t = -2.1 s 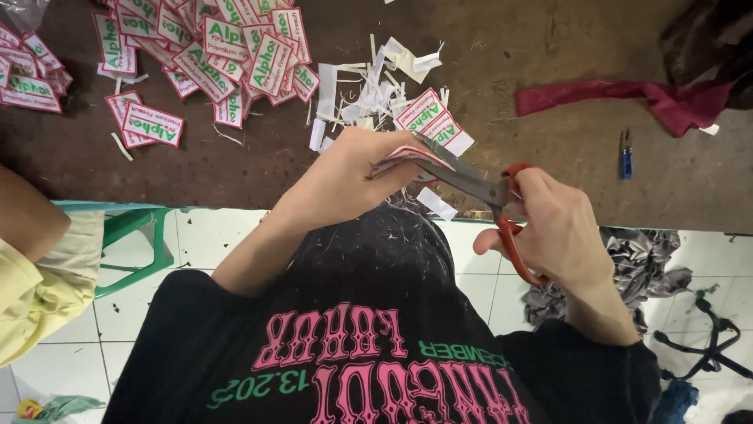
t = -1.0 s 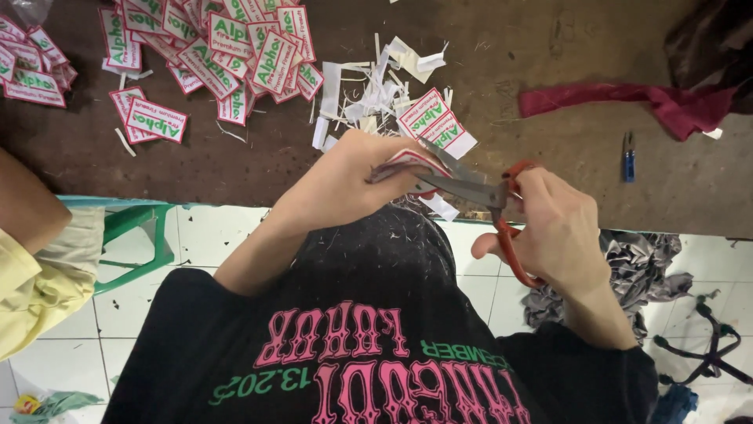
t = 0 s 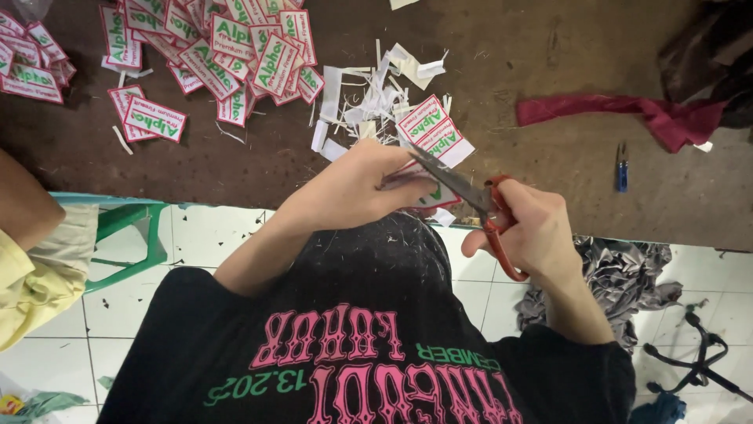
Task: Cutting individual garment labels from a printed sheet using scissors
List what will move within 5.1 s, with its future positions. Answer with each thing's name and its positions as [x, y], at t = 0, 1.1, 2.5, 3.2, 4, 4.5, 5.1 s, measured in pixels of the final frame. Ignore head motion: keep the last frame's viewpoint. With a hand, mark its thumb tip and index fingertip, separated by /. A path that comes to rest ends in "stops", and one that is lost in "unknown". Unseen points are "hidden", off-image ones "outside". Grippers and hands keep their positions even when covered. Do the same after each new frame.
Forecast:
red-handled scissors: [480, 201] [471, 205] [543, 166] [461, 187] [495, 192] [492, 196] [482, 197]
red-bordered Alpha label: [419, 186] [424, 201] [452, 160] [400, 131] [388, 132] [384, 135] [383, 145]
left hand: [429, 188]/[443, 183] [439, 179]/[444, 194] [391, 141]/[407, 118] [431, 147]/[431, 111] [435, 165]/[441, 163] [432, 163]/[439, 170] [441, 174]/[443, 183]
right hand: [456, 259]/[506, 220] [459, 261]/[482, 218] [486, 176]/[473, 178] [441, 210]/[468, 193] [458, 234]/[513, 197] [459, 243]/[509, 208] [457, 253]/[505, 213]

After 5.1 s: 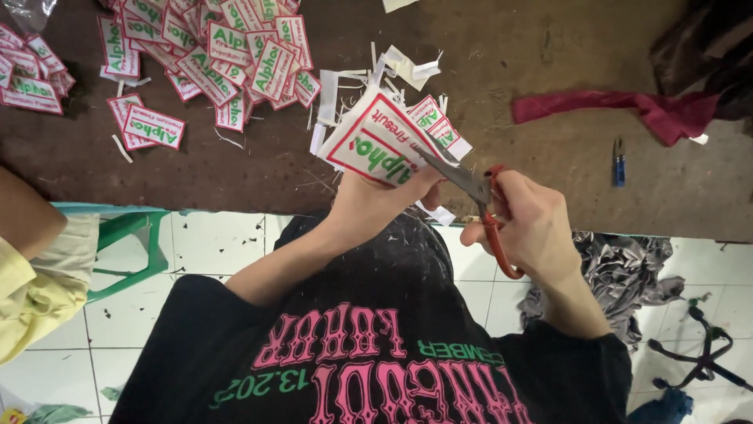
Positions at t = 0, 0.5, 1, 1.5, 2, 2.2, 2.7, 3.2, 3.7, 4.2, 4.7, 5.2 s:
red-handled scissors: [479, 193] [481, 193] [472, 190] [469, 190] [468, 194] [467, 194] [462, 188] [456, 187] [450, 189] [449, 189] [449, 180] [473, 186]
red-bordered Alpha label: [379, 143] [389, 138] [394, 145] [401, 156] [406, 160] [409, 168] [414, 178] [412, 181] [410, 184] [410, 180] [412, 180] [400, 172]
left hand: [436, 170]/[439, 179] [422, 160]/[419, 134] [426, 166]/[422, 141] [429, 171]/[424, 148] [415, 151]/[412, 136] [421, 156]/[417, 151] [426, 164]/[418, 164] [413, 149]/[408, 152] [419, 154]/[413, 158] [419, 150]/[409, 156] [422, 149]/[416, 152] [434, 165]/[434, 156]
right hand: [455, 249]/[501, 209] [453, 243]/[500, 214] [445, 242]/[490, 211] [442, 243]/[486, 209] [450, 254]/[483, 207] [445, 250]/[482, 207] [435, 224]/[477, 207] [433, 214]/[472, 207] [436, 243]/[453, 212] [429, 202]/[443, 195] [447, 224]/[436, 211] [451, 246]/[490, 192]

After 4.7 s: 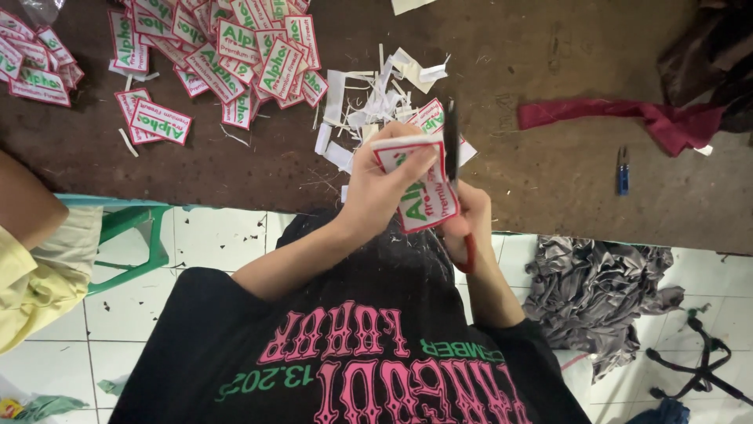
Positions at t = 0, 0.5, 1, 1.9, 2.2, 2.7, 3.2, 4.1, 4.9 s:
red-handled scissors: [454, 183] [478, 189] [481, 197] [482, 199] [483, 195] [478, 193] [476, 188] [464, 181] [437, 191]
red-bordered Alpha label: [418, 181] [406, 173] [402, 187] [399, 187] [397, 184] [400, 189] [401, 187] [394, 186] [374, 197]
left hand: [429, 151]/[422, 154] [440, 168]/[441, 158] [438, 182]/[447, 172] [438, 180]/[447, 166] [426, 171]/[440, 159] [431, 176]/[446, 162] [410, 158]/[430, 155] [404, 158]/[421, 148] [395, 167]/[406, 160]
right hand: [452, 227]/[440, 214] [455, 249]/[495, 195] [453, 253]/[501, 201] [457, 253]/[506, 211] [455, 251]/[505, 208] [453, 250]/[501, 206] [447, 241]/[497, 206] [450, 234]/[483, 203] [424, 240]/[452, 206]

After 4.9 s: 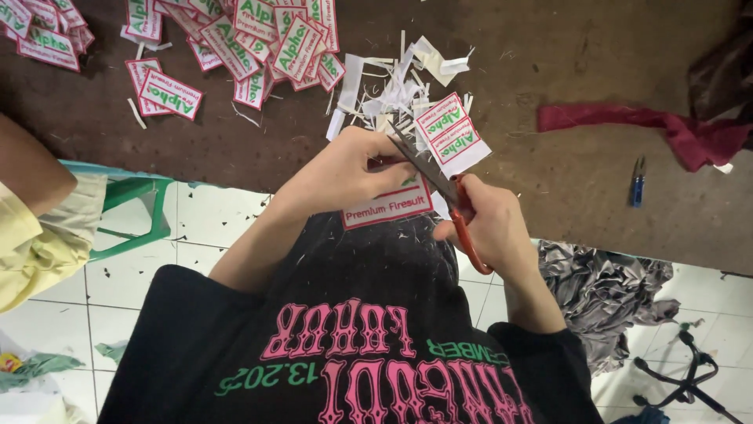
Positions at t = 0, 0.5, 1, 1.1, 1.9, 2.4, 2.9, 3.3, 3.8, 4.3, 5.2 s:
red-handled scissors: [451, 193] [492, 184] [488, 223] [480, 224] [498, 216] [474, 200] [490, 206] [487, 209] [488, 206] [489, 206] [479, 201]
red-bordered Alpha label: [386, 194] [324, 105] [283, 40] stops
red-bordered Alpha label: [440, 118] [440, 118] [472, 112] [477, 105] [487, 122] [492, 107] [477, 119] [471, 130] [475, 132] [475, 130] [473, 147]
Alpha label with wide white margin: [455, 141] [455, 141] [482, 140] [487, 135] [522, 128] [571, 93] [550, 103] [550, 118] [548, 119] [543, 116] [542, 140]
left hand: [413, 168]/[424, 161] [333, 78]/[340, 79] [452, 121]/[444, 108] [465, 130]/[454, 101] [483, 118]/[479, 115] [480, 95]/[477, 83] [471, 107]/[487, 84] [469, 116]/[489, 99] [473, 118]/[496, 102] [489, 131]/[495, 111] [492, 157]/[493, 141]
right hand: [434, 243]/[465, 209] [489, 208]/[485, 218] [481, 218]/[477, 237] [473, 225]/[468, 248] [492, 220]/[483, 230] [480, 229]/[451, 206] [506, 245]/[462, 219] [502, 245]/[464, 223] [507, 244]/[468, 231] [502, 240]/[470, 238] [497, 245]/[449, 226]

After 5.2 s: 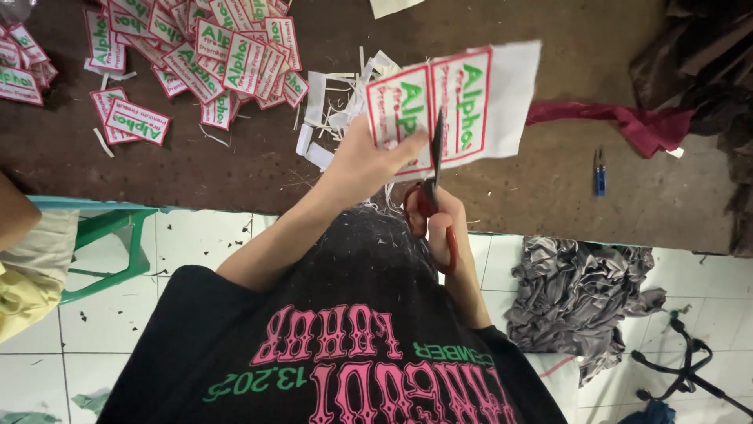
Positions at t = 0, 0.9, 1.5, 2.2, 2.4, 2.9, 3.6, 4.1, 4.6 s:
red-handled scissors: [431, 186] [430, 186] [436, 181] [430, 181] [430, 180] [433, 176] [470, 195] [471, 206] [472, 206]
red-bordered Alpha label: [400, 120] [399, 146] [405, 157] [404, 158] [404, 158] [408, 162] [392, 168] [393, 183] [391, 182]
Alpha label with wide white margin: [462, 107] [460, 117] [470, 133] [466, 133] [468, 133] [478, 137] [421, 159] stops
left hand: [432, 138]/[432, 124] [415, 119]/[405, 123] [420, 131]/[409, 134] [421, 132]/[413, 135] [423, 133]/[414, 136] [435, 136]/[424, 139] [406, 184]/[421, 173] [411, 200]/[422, 190] [402, 194]/[415, 185]
right hand: [449, 223]/[409, 216] [441, 219]/[408, 219] [406, 185]/[414, 205] [423, 184]/[419, 203] [420, 192]/[417, 203] [440, 197]/[414, 208] [443, 259]/[490, 197] [446, 272]/[494, 202] [443, 262]/[496, 202]

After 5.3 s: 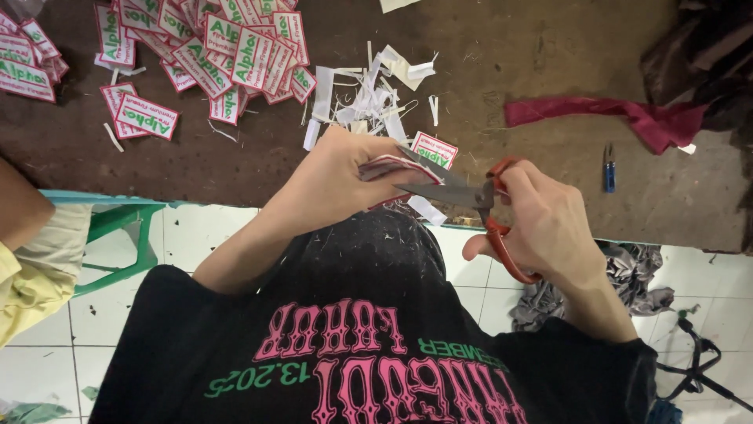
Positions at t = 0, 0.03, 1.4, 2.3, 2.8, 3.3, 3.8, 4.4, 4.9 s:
red-handled scissors: [480, 198] [480, 198] [474, 197] [469, 200] [466, 201] [462, 198] [456, 205] [460, 195] [547, 155]
red-bordered Alpha label: [401, 171] [401, 171] [397, 189] [402, 196] [406, 203] [402, 198] [399, 201] [403, 196] [473, 135]
left hand: [420, 182]/[430, 177] [420, 181]/[430, 176] [412, 174]/[423, 173] [416, 174]/[409, 191] [432, 175]/[432, 190] [414, 165]/[419, 186] [412, 170]/[421, 188] [427, 186]/[422, 178] [433, 195]/[437, 133]
right hand: [452, 262]/[502, 198] [452, 261]/[502, 198] [450, 253]/[498, 209] [449, 256]/[491, 218] [443, 258]/[489, 215] [447, 255]/[476, 206] [446, 262]/[477, 217] [436, 190]/[442, 199] [501, 156]/[492, 159]

